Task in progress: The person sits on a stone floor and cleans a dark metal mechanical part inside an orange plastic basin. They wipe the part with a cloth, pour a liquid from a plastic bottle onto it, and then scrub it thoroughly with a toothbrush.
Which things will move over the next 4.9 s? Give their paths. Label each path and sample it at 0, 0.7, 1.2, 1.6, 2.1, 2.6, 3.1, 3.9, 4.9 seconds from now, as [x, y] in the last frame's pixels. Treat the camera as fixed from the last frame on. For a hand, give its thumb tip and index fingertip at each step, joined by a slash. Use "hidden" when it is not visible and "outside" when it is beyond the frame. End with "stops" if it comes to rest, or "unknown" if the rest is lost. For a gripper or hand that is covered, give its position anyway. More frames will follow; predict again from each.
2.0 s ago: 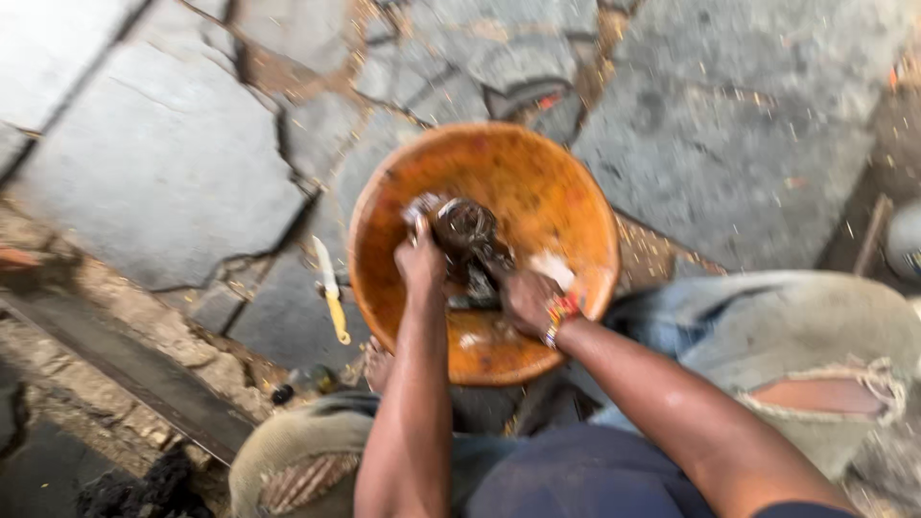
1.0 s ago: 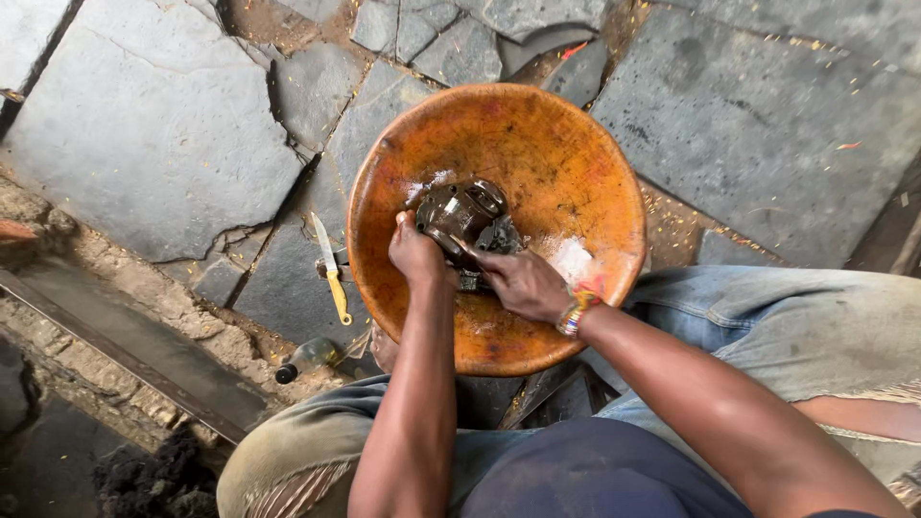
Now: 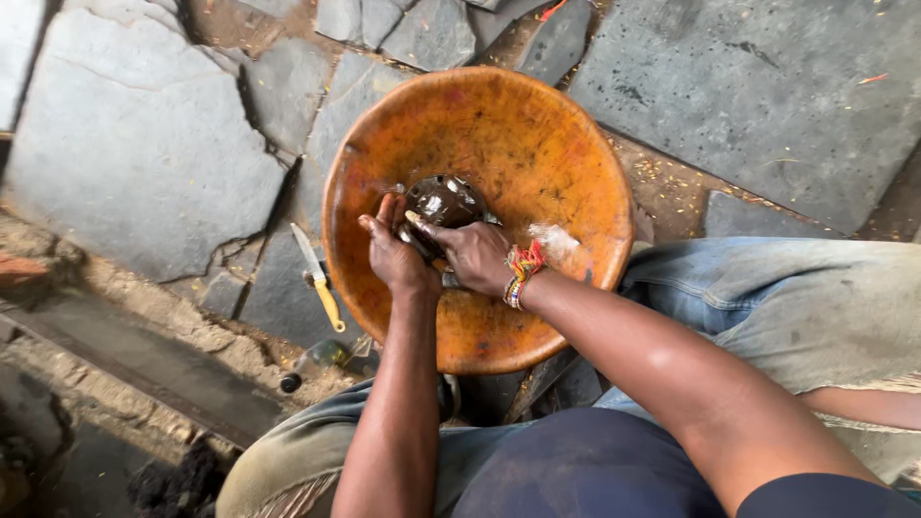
dark metal mechanical part: [442, 211] [441, 209] [437, 210] [443, 216] [444, 199] [443, 208] [439, 198] [467, 189] [447, 213]
toothbrush: [420, 224] [424, 233] [459, 250] [460, 218] [478, 214] [493, 210] [481, 222] [462, 240] [441, 225]
left hand: [362, 221]/[391, 195] [365, 214]/[387, 193] [367, 201]/[388, 188] [383, 204]/[393, 192] [400, 199]/[400, 187] [398, 202]/[409, 215] [420, 223]/[419, 221] [468, 237]/[464, 235] [430, 247]/[437, 239]
right hand: [450, 249]/[421, 231] [455, 259]/[433, 238] [490, 274]/[456, 257] [490, 245]/[454, 220] [445, 232]/[410, 205] [528, 233]/[499, 215] [504, 230]/[477, 209] [477, 257]/[483, 248] [489, 228]/[475, 213]

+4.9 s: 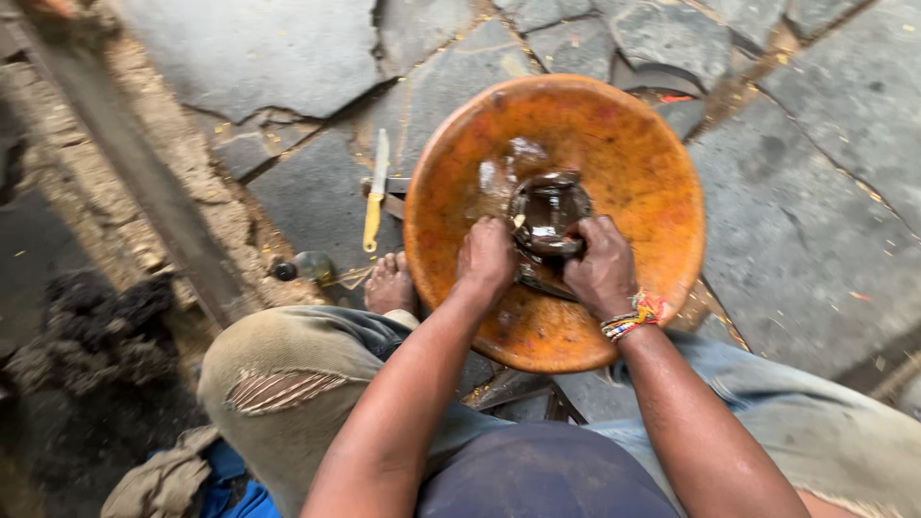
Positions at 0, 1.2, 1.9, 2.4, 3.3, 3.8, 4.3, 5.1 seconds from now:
dark metal mechanical part: [548, 216] [548, 221] [547, 218] [550, 223] [532, 199] [540, 179] [571, 185] [573, 191]
toothbrush: [518, 223] hidden [509, 198] hidden hidden [578, 258] [564, 219] [575, 221]
left hand: [499, 236]/[504, 233] [499, 227]/[508, 212] [488, 216]/[497, 217] [506, 240]/[516, 242] [551, 254]/[533, 251] [511, 202]/[531, 222] [525, 213]/[545, 221] [519, 205]/[545, 225]
right hand: [576, 249]/[573, 230] [571, 246]/[571, 224] [559, 255]/[567, 232] [561, 256]/[566, 227] [545, 258]/[556, 244] [563, 247]/[558, 237] [591, 231]/[601, 220] [608, 219]/[635, 221]

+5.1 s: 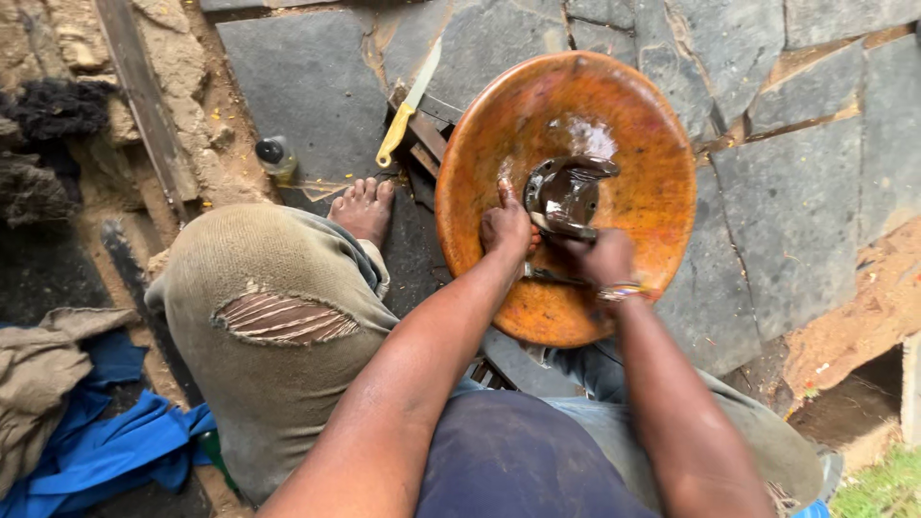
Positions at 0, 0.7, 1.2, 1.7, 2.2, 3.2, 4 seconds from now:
toothbrush: [544, 226] [553, 215] [594, 236] [597, 239] [600, 244] [578, 249] [568, 238]
left hand: [511, 189]/[526, 218] [520, 192]/[535, 219] [526, 184]/[532, 224] [579, 191]/[557, 207] [548, 199]/[529, 203] [557, 181]/[544, 202] [535, 190]/[542, 197]
right hand: [576, 236]/[595, 247] [576, 249]/[583, 242] [586, 247]/[601, 245] [588, 266]/[583, 258] [613, 281]/[606, 251] [585, 281]/[575, 261] [571, 282]/[570, 248]

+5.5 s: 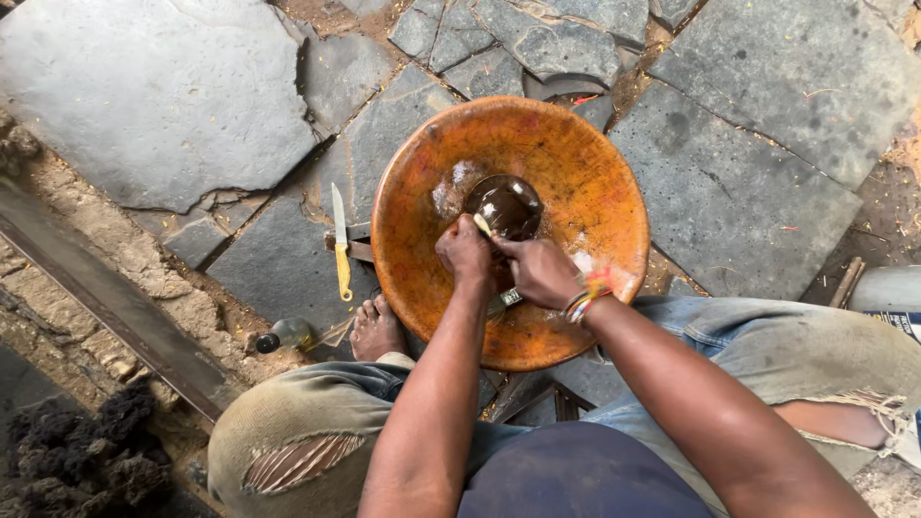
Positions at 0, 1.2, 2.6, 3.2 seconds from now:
dark metal mechanical part: [502, 210] [489, 207] [485, 225] [473, 221]
toothbrush: [488, 230] [490, 239] [551, 205] [502, 220]
left hand: [464, 219]/[477, 228] [450, 208]/[460, 211] [444, 183]/[458, 184] [433, 189]/[450, 187]
right hand: [513, 257]/[486, 234] [521, 268]/[502, 249] [581, 234]/[560, 207] [520, 258]/[501, 220]

